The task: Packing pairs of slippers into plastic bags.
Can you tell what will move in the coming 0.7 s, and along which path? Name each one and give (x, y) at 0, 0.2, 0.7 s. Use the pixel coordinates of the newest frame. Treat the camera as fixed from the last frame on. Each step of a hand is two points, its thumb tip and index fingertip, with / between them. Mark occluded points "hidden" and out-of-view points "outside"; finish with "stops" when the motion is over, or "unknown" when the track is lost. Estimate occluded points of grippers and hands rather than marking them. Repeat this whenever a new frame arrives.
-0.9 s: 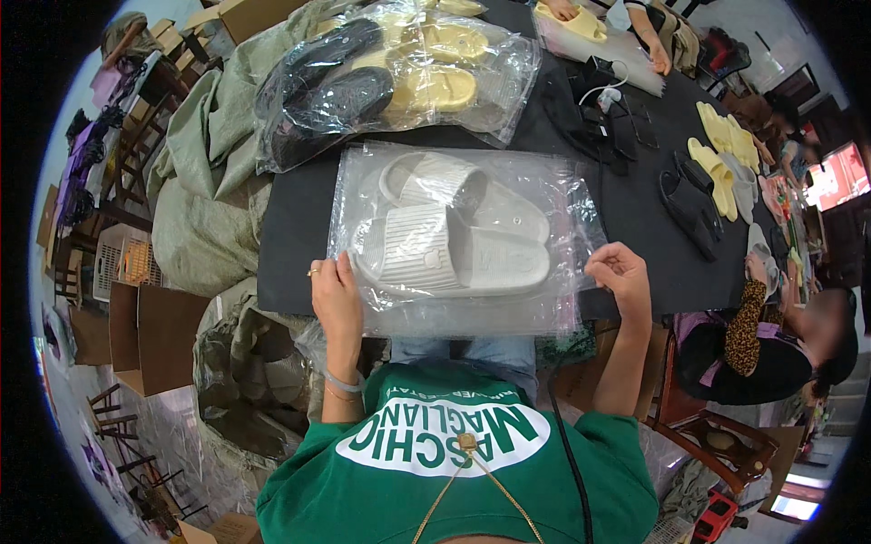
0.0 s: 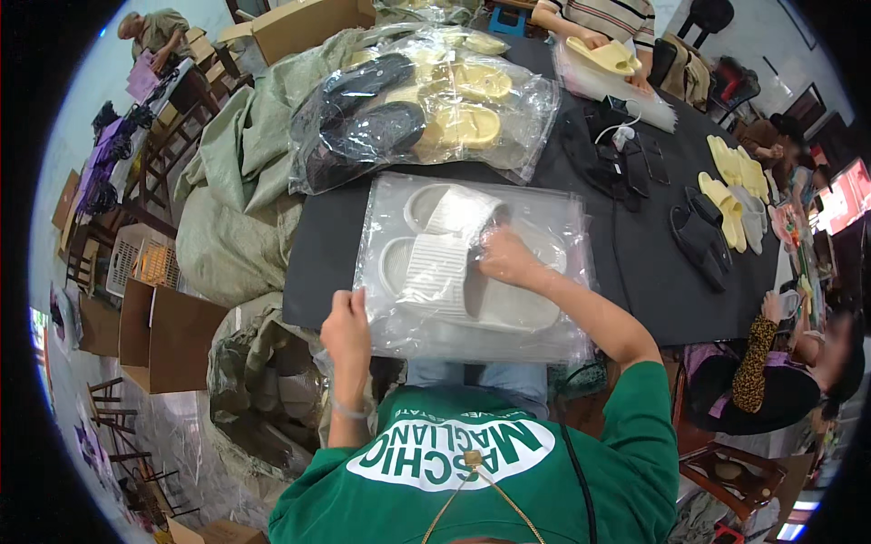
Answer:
pair of white slippers: (465, 258) (479, 262) (525, 269)
left hand: (366, 288)/(356, 300) (372, 300)/(356, 297) (426, 307)/(397, 265)
right hand: (472, 264)/(479, 258) (484, 269)/(480, 252) (528, 276)/(528, 261)

